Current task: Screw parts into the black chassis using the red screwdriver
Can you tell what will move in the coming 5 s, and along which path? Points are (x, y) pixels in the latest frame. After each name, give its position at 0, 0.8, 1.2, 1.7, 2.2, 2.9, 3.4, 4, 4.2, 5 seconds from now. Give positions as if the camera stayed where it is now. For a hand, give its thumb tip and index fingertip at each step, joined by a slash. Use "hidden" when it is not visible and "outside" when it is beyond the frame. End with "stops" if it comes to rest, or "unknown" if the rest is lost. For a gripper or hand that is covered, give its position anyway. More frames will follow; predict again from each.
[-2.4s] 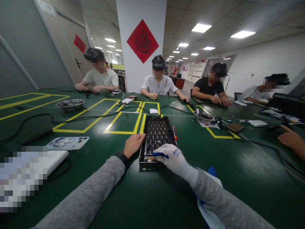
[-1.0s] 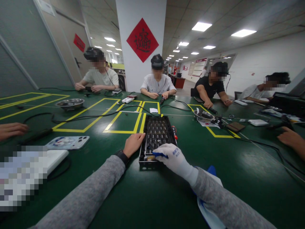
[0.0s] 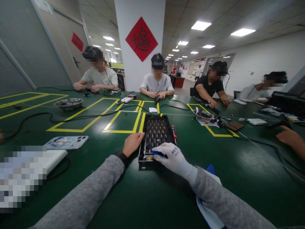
small brown circuit board: (151, 158) (155, 159) (155, 159) (155, 159) (155, 159) (157, 161) (158, 167) stops
red and black screwdriver: (174, 132) (174, 132) (174, 132) (174, 132) (175, 133) (179, 133) (179, 132) (180, 128) (182, 127) (188, 126)
left hand: (144, 133)/(142, 141) (144, 133)/(143, 141) (144, 136)/(140, 142) (143, 137)/(141, 143) (144, 137)/(140, 144) (142, 137)/(139, 145) (144, 140)/(142, 147) stops
right hand: (156, 157)/(153, 151) (172, 150)/(161, 140) (185, 124)/(178, 120) (185, 122)/(180, 133) (174, 134)/(178, 135) (177, 132)/(181, 135) unknown

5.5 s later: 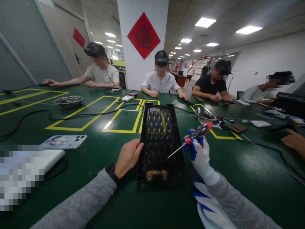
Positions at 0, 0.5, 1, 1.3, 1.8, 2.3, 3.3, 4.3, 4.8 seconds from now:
red and black screwdriver: (193, 136) (195, 138) (196, 140) (197, 139) (199, 140) (196, 143) (195, 142) (195, 138) (184, 142)
right hand: (193, 139)/(191, 131) (198, 140)/(193, 132) (197, 142)/(195, 133) (199, 141)/(196, 133) (201, 142)/(198, 134) (196, 147)/(191, 138) (196, 145)/(190, 137) (197, 138)/(189, 136) (183, 142)/(184, 143)

